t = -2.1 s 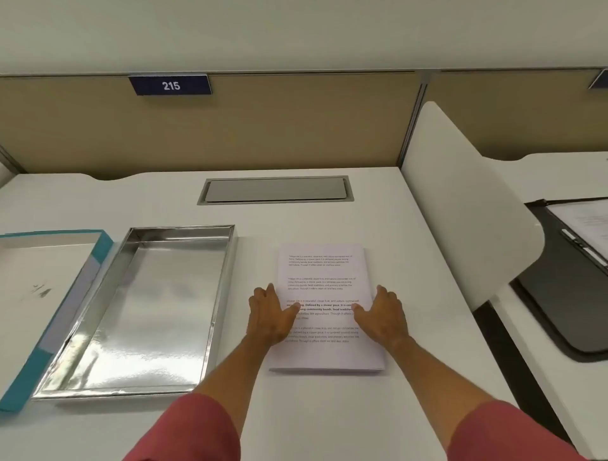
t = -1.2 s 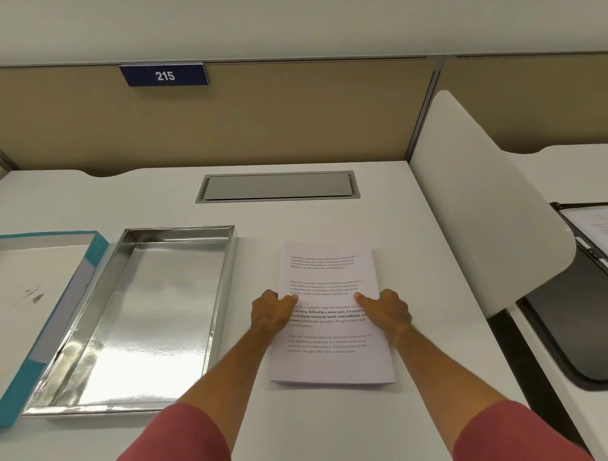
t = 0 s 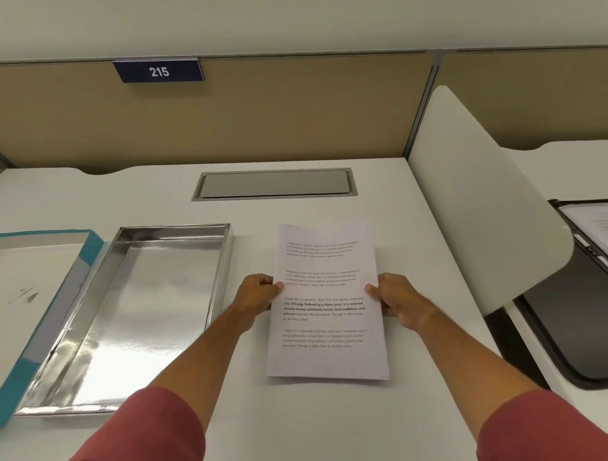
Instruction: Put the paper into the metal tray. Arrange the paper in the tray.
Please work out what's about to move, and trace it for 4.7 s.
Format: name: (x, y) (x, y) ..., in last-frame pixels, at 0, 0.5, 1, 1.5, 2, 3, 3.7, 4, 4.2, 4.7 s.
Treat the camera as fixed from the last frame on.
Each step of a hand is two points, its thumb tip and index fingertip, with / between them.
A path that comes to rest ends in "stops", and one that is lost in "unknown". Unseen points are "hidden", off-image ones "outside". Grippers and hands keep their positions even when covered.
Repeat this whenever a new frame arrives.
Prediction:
stack of printed paper: (327, 298) (332, 248) (334, 252) (333, 254) (328, 258) (161, 289) (144, 302) (148, 304) (154, 306) (148, 308)
left hand: (281, 282)/(280, 286) (276, 251)/(272, 245) (275, 252)/(275, 244) (276, 261)/(275, 251) (267, 261)/(267, 254) (106, 276)/(105, 280) (108, 288)/(91, 296) (109, 287)/(97, 292) (114, 292)/(110, 289) (122, 311)/(112, 293)
right hand: (368, 286)/(365, 284) (380, 254)/(381, 243) (384, 257)/(380, 243) (386, 260)/(385, 250) (382, 251)/(378, 243) (212, 263)/(215, 271) (195, 287)/(192, 284) (197, 287)/(195, 284) (200, 289)/(206, 283) (176, 306)/(182, 300)

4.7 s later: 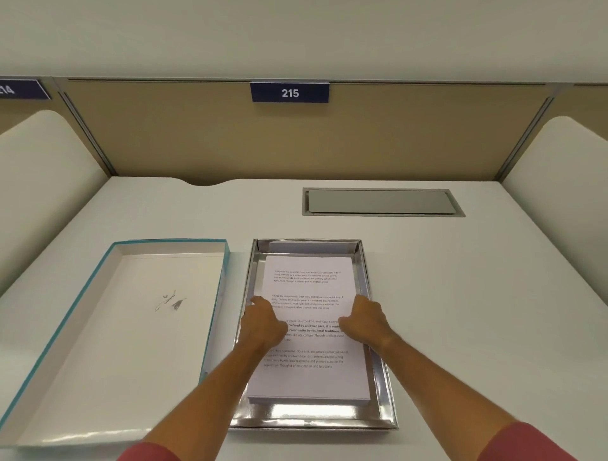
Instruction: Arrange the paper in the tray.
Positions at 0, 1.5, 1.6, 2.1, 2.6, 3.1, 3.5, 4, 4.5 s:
left hand: (284, 323)/(265, 304) (285, 395)/(259, 329) (289, 396)/(258, 328) (286, 314)/(274, 305) (282, 297)/(272, 296) (252, 265)/(266, 280) (249, 265)/(260, 282) (243, 269)/(254, 295) (265, 275)/(269, 289)
right hand: (342, 320)/(347, 315) (350, 398)/(350, 328) (345, 400)/(351, 326) (334, 321)/(343, 315) (332, 307)/(345, 288) (323, 269)/(327, 270) (345, 235)/(345, 246) (360, 270)/(342, 285) (350, 277)/(341, 295)

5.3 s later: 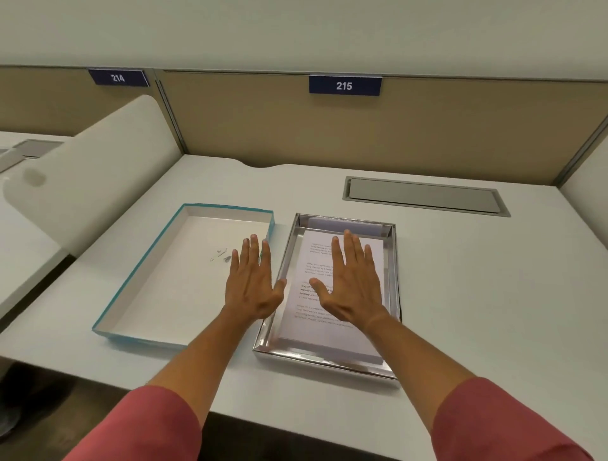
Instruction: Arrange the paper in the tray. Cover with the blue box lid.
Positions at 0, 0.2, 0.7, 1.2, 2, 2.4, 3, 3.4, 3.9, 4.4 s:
blue box lid: (195, 269) (195, 269) (195, 269) (186, 261) (248, 201) (288, 230) (346, 254) (348, 269) (340, 282) (339, 287)
left hand: (284, 274)/(264, 238) (269, 271)/(252, 237) (254, 277)/(251, 269) (236, 248)/(234, 254) (186, 140)/(192, 151) (223, 190)/(233, 195) (283, 229)/(278, 243) (287, 250)/(283, 252) (285, 263)/(277, 266) (285, 271)/(277, 272)
right hand: (310, 278)/(333, 236) (293, 276)/(320, 236) (275, 280)/(310, 247) (278, 272)/(312, 241) (315, 237)/(313, 243) (350, 253)/(344, 252) (413, 252)/(412, 253) (406, 266)/(411, 266) (393, 277)/(404, 282) (389, 283)/(402, 289)

